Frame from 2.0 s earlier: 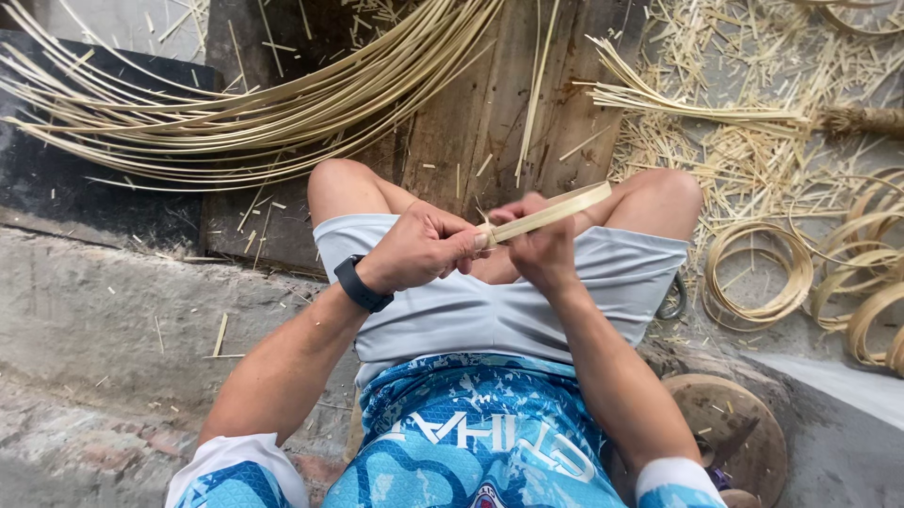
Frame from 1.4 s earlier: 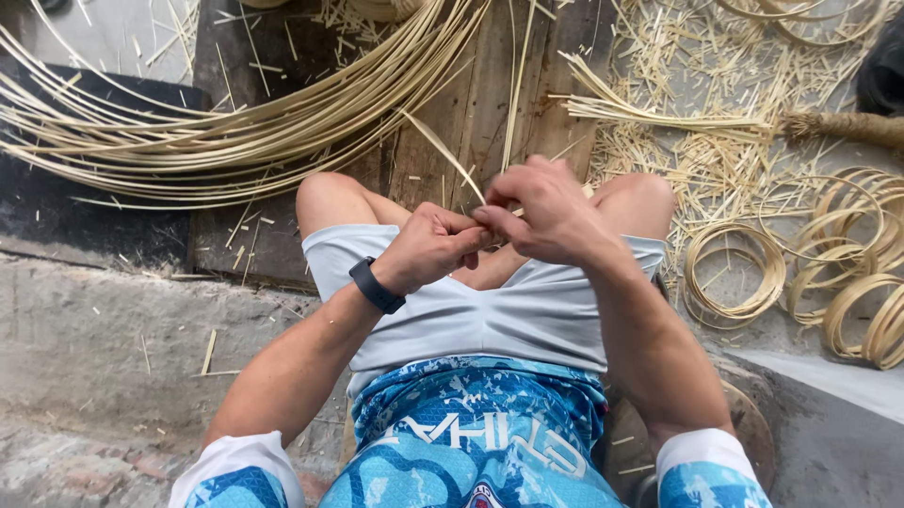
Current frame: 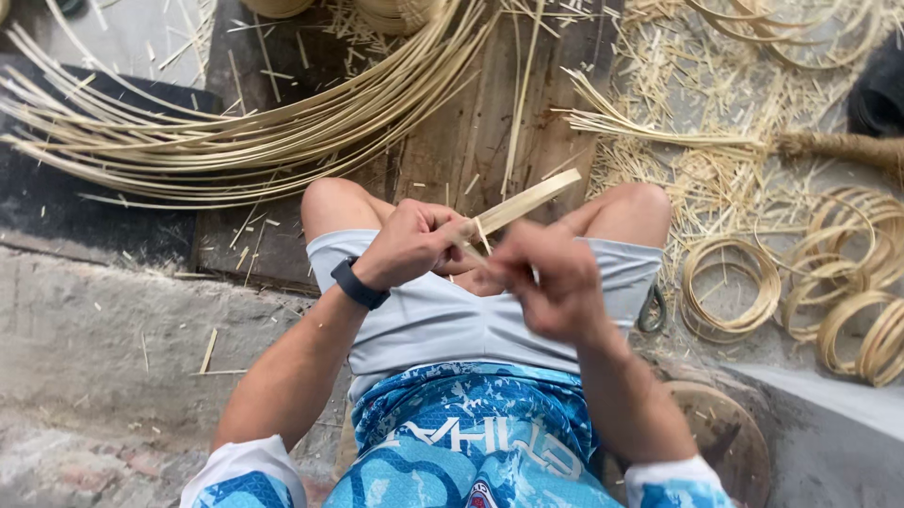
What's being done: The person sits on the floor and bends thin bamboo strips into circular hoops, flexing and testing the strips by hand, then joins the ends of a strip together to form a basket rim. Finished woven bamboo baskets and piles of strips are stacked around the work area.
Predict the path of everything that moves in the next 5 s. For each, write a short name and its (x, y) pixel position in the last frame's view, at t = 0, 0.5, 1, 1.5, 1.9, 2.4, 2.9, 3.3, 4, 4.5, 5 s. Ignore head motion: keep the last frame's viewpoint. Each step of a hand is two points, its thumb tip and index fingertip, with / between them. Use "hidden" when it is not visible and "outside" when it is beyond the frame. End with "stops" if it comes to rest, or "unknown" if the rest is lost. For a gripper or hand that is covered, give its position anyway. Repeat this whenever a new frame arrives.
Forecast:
bamboo hoop: (523, 203) (562, 218) (499, 142) (508, 155) (493, 165) (479, 143) (576, 243) (552, 277) (531, 297) (534, 317) (412, 248)
thin bamboo binding strip: (473, 251) (445, 121) (484, 205) (478, 227) (463, 202) (409, 177) (512, 129) (488, 171) (490, 179) (501, 195) (498, 214)
left hand: (467, 226)/(470, 248) (491, 251)/(510, 245) (468, 199)/(478, 201) (474, 217)/(490, 202) (450, 194)/(457, 167) (412, 193)/(400, 159) (395, 207)/(378, 204) (473, 174)/(476, 157) (486, 186)/(491, 180) (496, 192)/(496, 189) (491, 199)/(501, 200)
right hand: (497, 268)/(503, 273) (468, 171)/(459, 187) (507, 235)/(500, 234) (477, 192)/(472, 192) (483, 226)/(478, 227) (398, 182)/(371, 173) (485, 125)/(488, 125) (474, 161)/(478, 159) (496, 195)/(495, 187) (500, 166)/(501, 157) (512, 218)/(506, 210)

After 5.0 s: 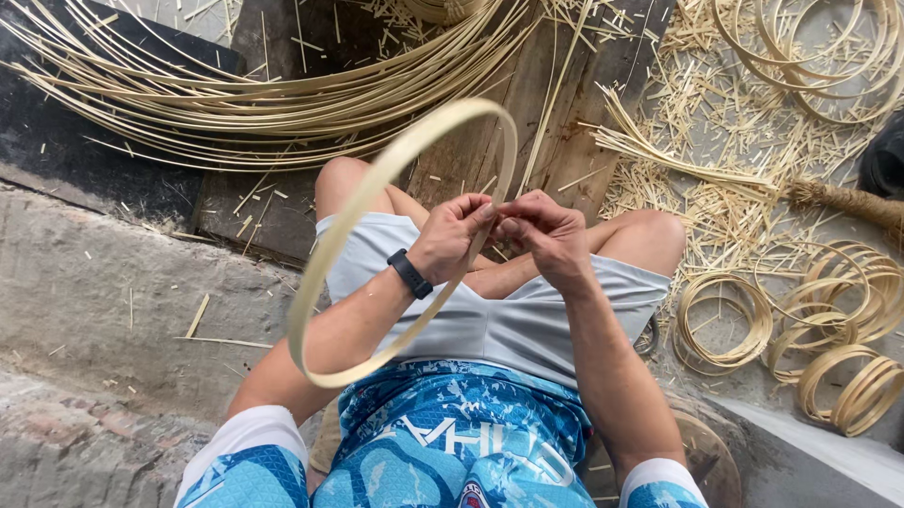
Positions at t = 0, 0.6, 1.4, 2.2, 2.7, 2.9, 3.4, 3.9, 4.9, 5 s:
bamboo hoop: (404, 240) (412, 302) (466, 309) (520, 250) (515, 276) (515, 286) (531, 234) (516, 323) (515, 295) (515, 294)
thin bamboo binding strip: (497, 214) (494, 231) hidden (486, 240) (480, 241) (477, 241) hidden hidden hidden hidden
left hand: (493, 199)/(502, 201) (486, 200)/(485, 220) (522, 207)/(513, 222) (494, 216)/(503, 204) (488, 238)/(499, 227) (486, 244)/(499, 232) (446, 192)/(441, 200) (452, 191)/(466, 239) (448, 178)/(440, 217) (449, 183)/(441, 221)
right hand: (512, 221)/(507, 211) (497, 228)/(505, 230) (515, 232)/(522, 225) (519, 218)/(506, 243) (486, 242)/(478, 271) (475, 246)/(471, 279) (498, 176)/(494, 187) (466, 262)/(516, 241) (537, 191)/(565, 217) (546, 199)/(573, 219)

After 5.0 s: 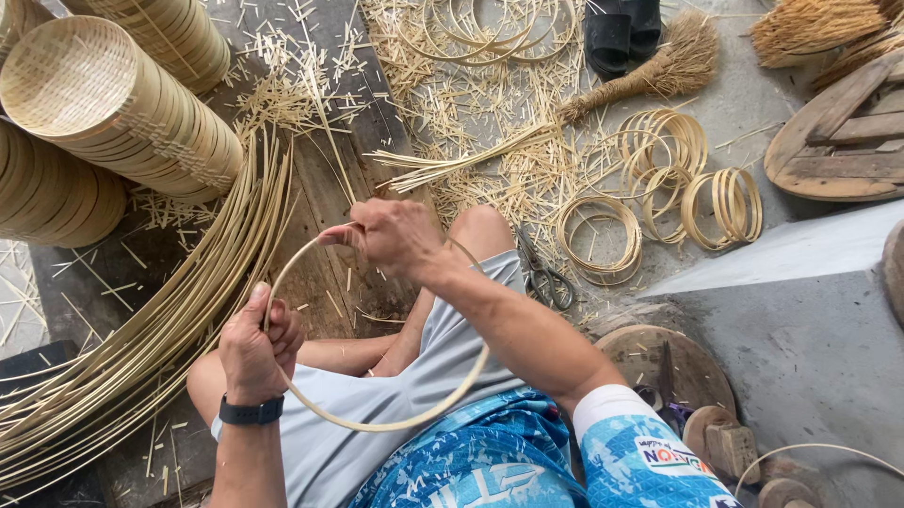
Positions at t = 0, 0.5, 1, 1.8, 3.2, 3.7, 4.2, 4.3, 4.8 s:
bamboo hoop: (379, 326) (314, 270) (324, 298) hidden hidden hidden hidden hidden hidden
wide flat bamboo rim strip: hidden hidden hidden hidden (236, 315) (350, 363) (349, 342) (343, 359) (328, 352)
left hand: (254, 286)/(270, 320) (179, 301)/(210, 326) (193, 295)/(218, 315) (176, 356)/(143, 350) (224, 344)/(216, 343) (279, 422)/(274, 418) (81, 464)/(71, 461) (42, 462)/(42, 444) (302, 313)/(316, 319)
right hand: (325, 241)/(374, 236) (427, 201)/(406, 221) (418, 230)/(411, 240) (474, 225)/(468, 224) (431, 223)/(429, 208) (534, 162)/(534, 150) (606, 145)/(586, 155) (557, 146)/(546, 143) (377, 296)/(337, 323)

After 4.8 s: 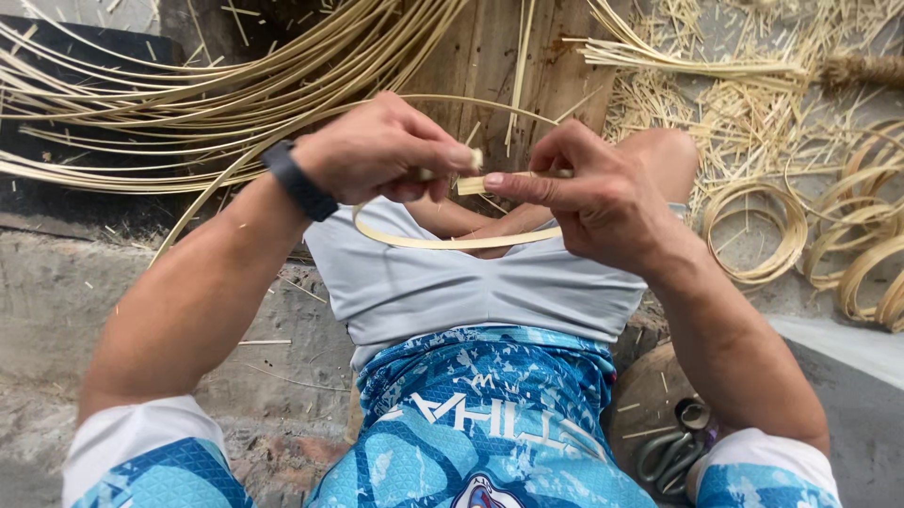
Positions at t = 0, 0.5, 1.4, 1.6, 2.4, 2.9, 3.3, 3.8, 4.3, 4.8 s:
wide flat bamboo rim strip: (459, 214) (450, 209) (482, 228) (481, 229) (335, 94) (326, 137) (335, 139) (358, 119) (398, 98) (440, 88)
thin bamboo binding strip: hidden hidden hidden hidden (514, 60) (517, 61) (520, 25) (533, 8) (537, 21) (456, 166)
long thin bamboo sliver: hidden hidden hidden hidden (519, 37) (519, 37) (550, 3) outside outside outside
left hand: (455, 150)/(461, 166) (487, 167)/(483, 191) (481, 223)/(472, 238) (480, 226)/(465, 245) (233, 146)/(261, 158) (232, 215)/(262, 218) (248, 217)/(279, 217) (278, 190)/(308, 191) (329, 160)/(355, 166) (406, 167)/(422, 170)
right hand: (550, 182)/(495, 190) (532, 195)/(478, 181) (491, 231)/(486, 206) (489, 235)/(483, 212) (536, 118)/(546, 108) (498, 125)/(506, 127) (529, 95)/(529, 93) (541, 102)/(541, 96) (604, 122)/(597, 113) (465, 177)/(460, 161)

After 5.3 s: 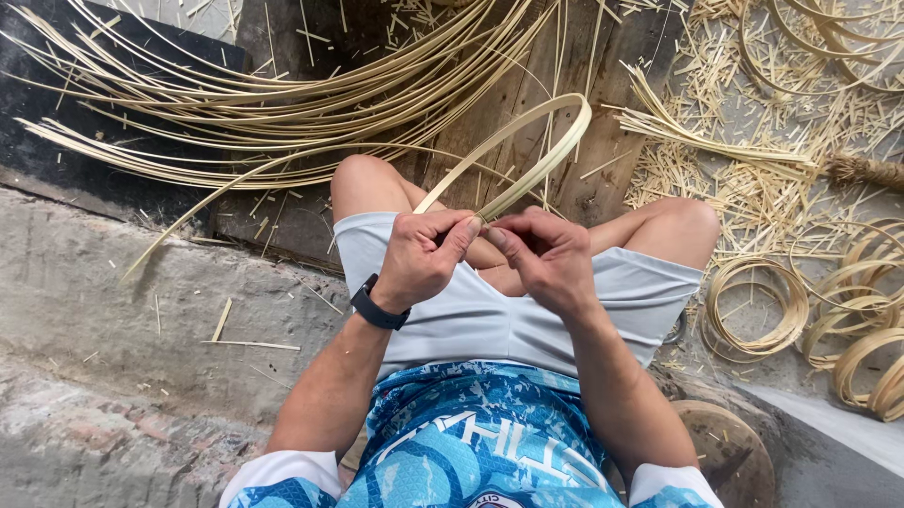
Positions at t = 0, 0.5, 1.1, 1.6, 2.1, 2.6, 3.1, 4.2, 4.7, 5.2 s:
wide flat bamboo rim strip: (504, 162) (508, 161) (542, 119) (570, 212) (561, 182) (524, 175) (490, 155) (516, 158) (487, 145) (481, 261)
thin bamboo binding strip: (547, 141) (500, 177) (434, 84) (552, 109) (465, 164) (566, 111) (412, 72) (393, 158) (503, 184) (436, 214)
left hand: (474, 222)/(484, 226) (485, 217)/(491, 227) (474, 184)/(475, 206) (491, 236)/(498, 248) (495, 224)/(506, 217) (461, 203)/(475, 215) (480, 204)/(497, 191) (493, 199)/(508, 183) (432, 168)/(421, 142) (450, 203)/(447, 205)
right hand: (497, 236)/(495, 232) (497, 194)/(507, 181) (481, 171)/(486, 170) (482, 147)/(478, 154) (507, 215)/(509, 201) (515, 151)/(504, 170) (502, 206)/(501, 176) (508, 206)/(505, 194) (433, 157)/(410, 151) (439, 194)/(439, 193)

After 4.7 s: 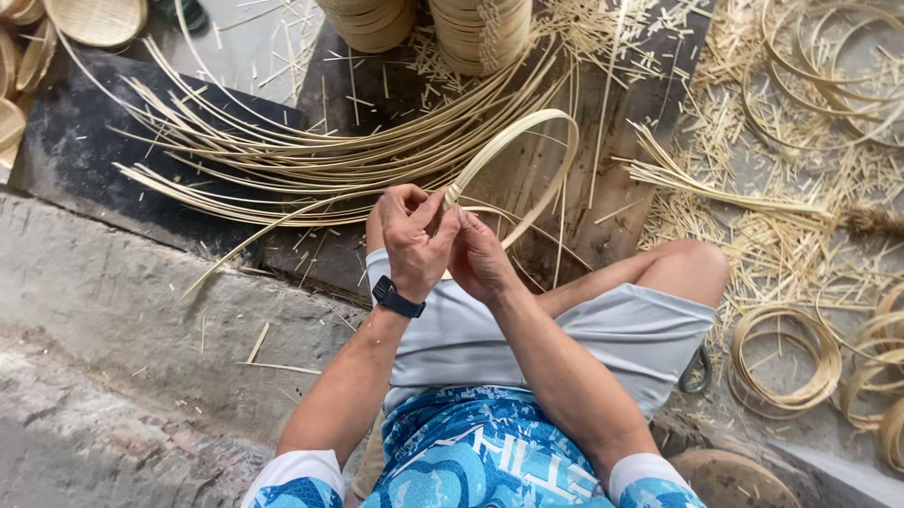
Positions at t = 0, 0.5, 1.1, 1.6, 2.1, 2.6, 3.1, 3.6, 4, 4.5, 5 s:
wide flat bamboo rim strip: (508, 190) (501, 300) (428, 255) (468, 299) (464, 313) (518, 222) (529, 258) (531, 256) (546, 217) (590, 300) (552, 291)
thin bamboo binding strip: (523, 226) (460, 253) (489, 220) (462, 153) (423, 180) (603, 175) (535, 278) (518, 236) (524, 231) (560, 200) hidden
left hand: (457, 209)/(449, 186) (473, 243)/(471, 246) (481, 202)/(487, 214) (495, 215)/(500, 220) (504, 217)/(490, 243) (464, 146)/(459, 146) (519, 213)/(525, 203) (519, 207)/(527, 198) (507, 193)/(508, 186) (535, 237)/(530, 239) (525, 198)/(524, 221)
right hand: (458, 200)/(438, 195) (463, 235)/(463, 234) (498, 222)/(494, 214) (506, 223)/(511, 219) (505, 243)/(510, 238) (679, 217)/(659, 210) (530, 219)/(514, 240) (509, 256)/(520, 288) (542, 232)/(532, 269) (566, 146)/(555, 177) (536, 222)/(552, 194)

